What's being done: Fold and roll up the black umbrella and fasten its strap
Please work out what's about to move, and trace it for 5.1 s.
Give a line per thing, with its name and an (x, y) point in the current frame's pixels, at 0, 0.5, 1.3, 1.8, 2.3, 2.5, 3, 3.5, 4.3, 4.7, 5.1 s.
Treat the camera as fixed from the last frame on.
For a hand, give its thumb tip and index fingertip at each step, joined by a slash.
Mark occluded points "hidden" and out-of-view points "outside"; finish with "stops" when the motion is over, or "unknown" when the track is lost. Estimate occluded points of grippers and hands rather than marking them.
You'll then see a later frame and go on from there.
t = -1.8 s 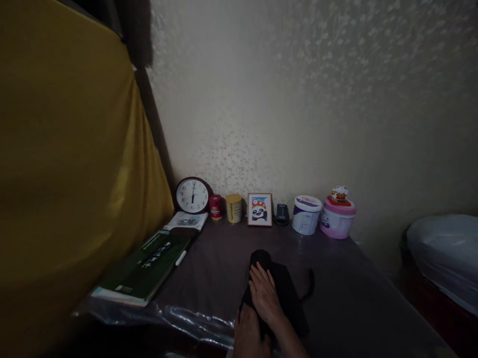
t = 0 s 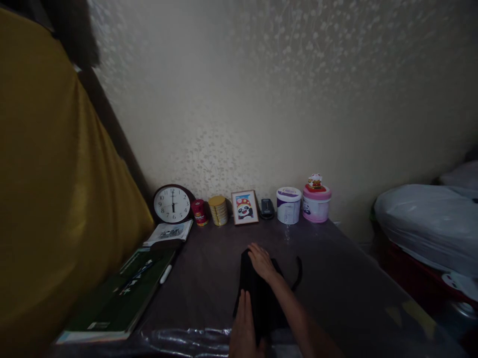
right hand: (251, 252)/(247, 247) (287, 278)/(282, 274) (271, 288)/(266, 279) (262, 268)/(260, 258) (253, 260)/(249, 252) (248, 268)/(248, 255) (246, 302)/(238, 285) (245, 325)/(234, 329) (274, 275)/(273, 272) (274, 267)/(270, 265) (259, 259)/(258, 257)

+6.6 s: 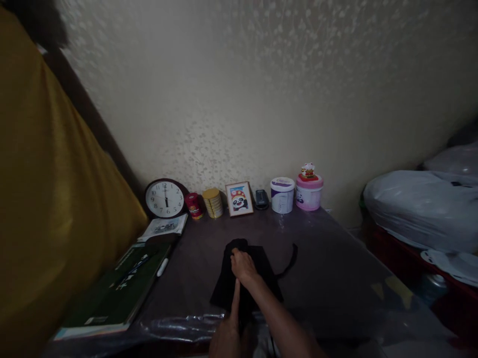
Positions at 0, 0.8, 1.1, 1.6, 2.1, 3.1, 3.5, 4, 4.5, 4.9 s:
left hand: (245, 325)/(234, 285) (241, 322)/(226, 289) (242, 322)/(226, 290) (241, 320)/(225, 291) (242, 317)/(224, 290) (242, 319)/(224, 292) (241, 317)/(223, 291) (240, 316)/(223, 291) (240, 317)/(223, 292) (240, 318)/(223, 298)
right hand: (234, 257)/(231, 255) (239, 283)/(230, 279) (233, 258)/(226, 256) (228, 270)/(223, 267) (275, 270)/(271, 266) (255, 304)/(249, 278) unknown

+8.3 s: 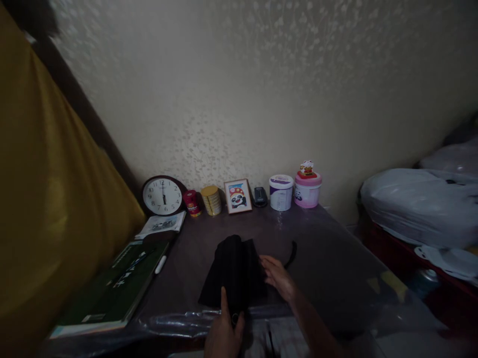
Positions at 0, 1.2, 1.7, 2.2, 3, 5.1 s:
left hand: (237, 312)/(220, 289) (237, 311)/(221, 289) (236, 311)/(221, 290) (236, 312)/(221, 290) (238, 315)/(224, 291) (257, 314)/(252, 307)
right hand: (264, 259)/(258, 258) (253, 287)/(243, 276) (246, 267)/(240, 270) (243, 249)/(240, 249) (227, 246)/(235, 237) (233, 254)/(243, 238)

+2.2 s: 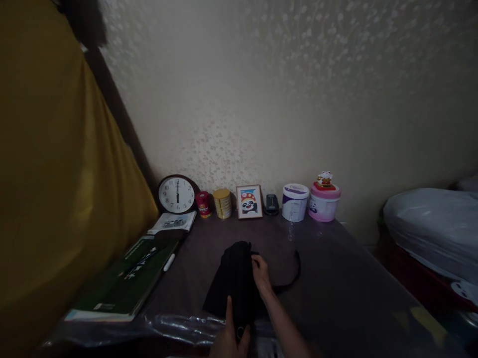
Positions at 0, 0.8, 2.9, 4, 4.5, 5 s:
black folding umbrella: (238, 282) (237, 282) (245, 285) (251, 290) (251, 289) (255, 286)
left hand: (241, 326)/(226, 299) (244, 330)/(230, 300) (264, 332)/(259, 324) unknown
right hand: (252, 258)/(249, 258) (236, 253)/(244, 244) (241, 262)/(252, 246) (244, 274)/(256, 252) (247, 273)/(259, 252) (249, 269)/(266, 253)

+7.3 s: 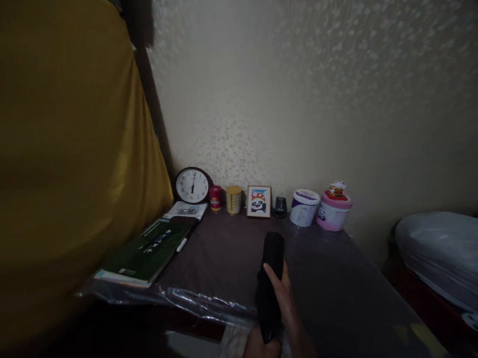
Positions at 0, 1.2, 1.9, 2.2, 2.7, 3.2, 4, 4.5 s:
right hand: (269, 264)/(278, 255) (274, 270)/(274, 267) (267, 267)/(271, 261) (270, 269)/(270, 265) (266, 268)/(272, 264) (271, 271)/(269, 270) unknown

